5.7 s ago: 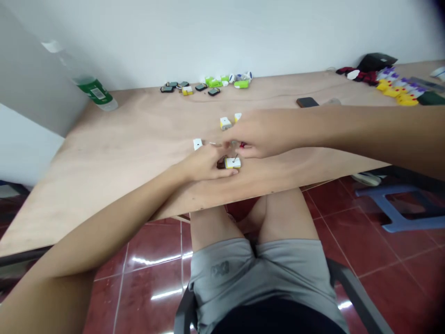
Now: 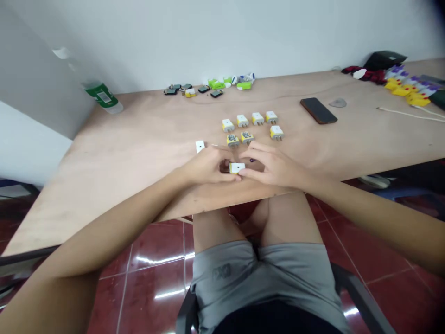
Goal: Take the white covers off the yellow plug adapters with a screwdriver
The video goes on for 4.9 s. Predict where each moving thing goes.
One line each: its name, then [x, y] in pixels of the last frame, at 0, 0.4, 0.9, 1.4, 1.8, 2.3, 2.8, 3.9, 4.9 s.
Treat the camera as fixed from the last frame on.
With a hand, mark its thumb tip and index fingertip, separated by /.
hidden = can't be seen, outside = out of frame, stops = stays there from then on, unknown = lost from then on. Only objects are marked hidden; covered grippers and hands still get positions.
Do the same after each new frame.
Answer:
yellow plug adapter: [236, 170] [237, 170] [238, 169] [237, 170] [237, 170] [237, 170] [237, 170] [241, 179] [242, 183]
white adapter cover: [238, 167] [239, 167] [238, 168] [239, 167] [238, 167] [238, 167] [239, 167] [243, 148] [195, 151]
left hand: [244, 181]/[235, 171] [244, 180]/[238, 169] [244, 181]/[239, 168] [243, 180]/[238, 168] [242, 179]/[239, 167] [242, 179]/[240, 167] [242, 179]/[238, 167] [246, 190]/[234, 180] [245, 196]/[238, 180]
right hand: [241, 169]/[243, 166] [277, 96]/[261, 143] [243, 124]/[235, 145] [244, 131]/[233, 132] [244, 141]/[233, 135] [246, 143]/[233, 136] [245, 143]/[236, 131] [242, 150]/[242, 147] [220, 119]/[197, 111]

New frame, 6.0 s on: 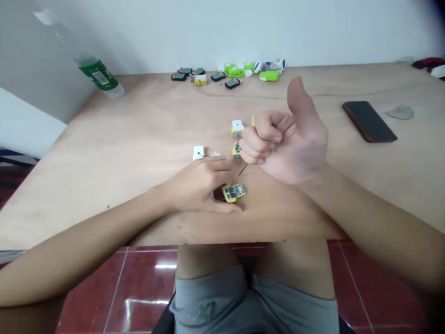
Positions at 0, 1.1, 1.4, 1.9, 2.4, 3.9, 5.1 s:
right hand: [309, 53]/[284, 141] [294, 79]/[281, 153] [293, 81]/[279, 151] [294, 87]/[281, 154] [293, 86]/[280, 155] [261, 119]/[264, 150] [212, 190]/[277, 196]

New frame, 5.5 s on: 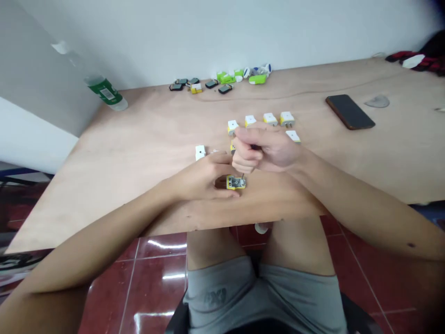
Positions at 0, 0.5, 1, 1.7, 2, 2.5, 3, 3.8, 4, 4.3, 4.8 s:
purple and red screwdriver: [243, 174] [247, 163] [250, 152] [249, 147] [249, 147] [249, 143] [239, 144] [236, 139] stops
yellow plug adapter: [236, 183] [237, 180] [236, 177] [235, 174] [232, 170] [234, 172] [234, 172] [233, 171] stops
left hand: [242, 197]/[245, 182] [243, 194]/[247, 180] [245, 201]/[242, 174] [243, 193]/[239, 170] [241, 186]/[239, 168] [241, 186]/[241, 170] [241, 185]/[241, 171] [239, 184]/[240, 168] stops
right hand: [235, 125]/[261, 156] [236, 125]/[266, 153] [236, 118]/[236, 136] [228, 124]/[258, 142] [230, 124]/[258, 145] [227, 124]/[258, 141] [225, 140]/[232, 143] [232, 141]/[227, 119] [233, 137]/[227, 122] [233, 136]/[231, 122] [236, 129]/[226, 114]

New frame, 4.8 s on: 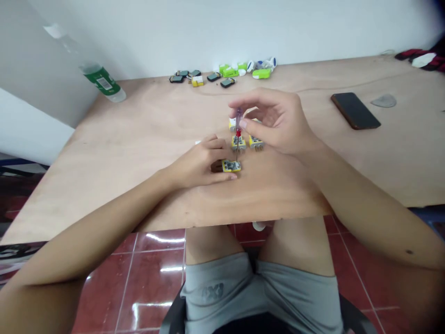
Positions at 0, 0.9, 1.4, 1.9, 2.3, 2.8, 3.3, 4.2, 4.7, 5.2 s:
purple and red screwdriver: [238, 133] [245, 128] [241, 139] [241, 138] [240, 137] [241, 137] [240, 143] [240, 142] [243, 160] [249, 153]
right hand: [238, 124]/[229, 108] [239, 118]/[240, 109] [233, 132]/[237, 124] [236, 129]/[236, 122] [233, 129]/[235, 122] [233, 128]/[236, 123] [233, 143]/[231, 129] [232, 140]/[230, 137] [243, 151]/[244, 157] [243, 162]/[243, 166]

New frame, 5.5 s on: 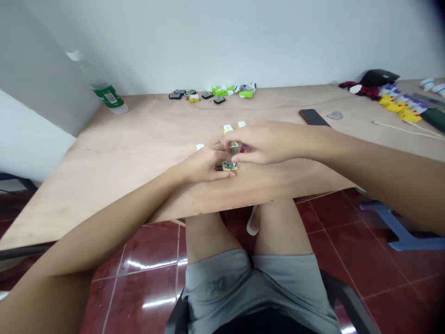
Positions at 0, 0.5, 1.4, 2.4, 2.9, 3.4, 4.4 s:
purple and red screwdriver: [243, 149] [260, 137] [246, 166] [228, 153] stops
left hand: [236, 176]/[237, 166] [236, 180]/[238, 155] [234, 177]/[233, 160] [221, 158]/[208, 154] [218, 159]/[210, 156] [218, 159]/[212, 157] [218, 159]/[218, 157]
right hand: [236, 156]/[237, 157] [249, 147]/[252, 149] [239, 170]/[238, 174] [222, 153]/[221, 158] [222, 156]/[218, 159] [222, 157]/[220, 157] [224, 156]/[225, 162]

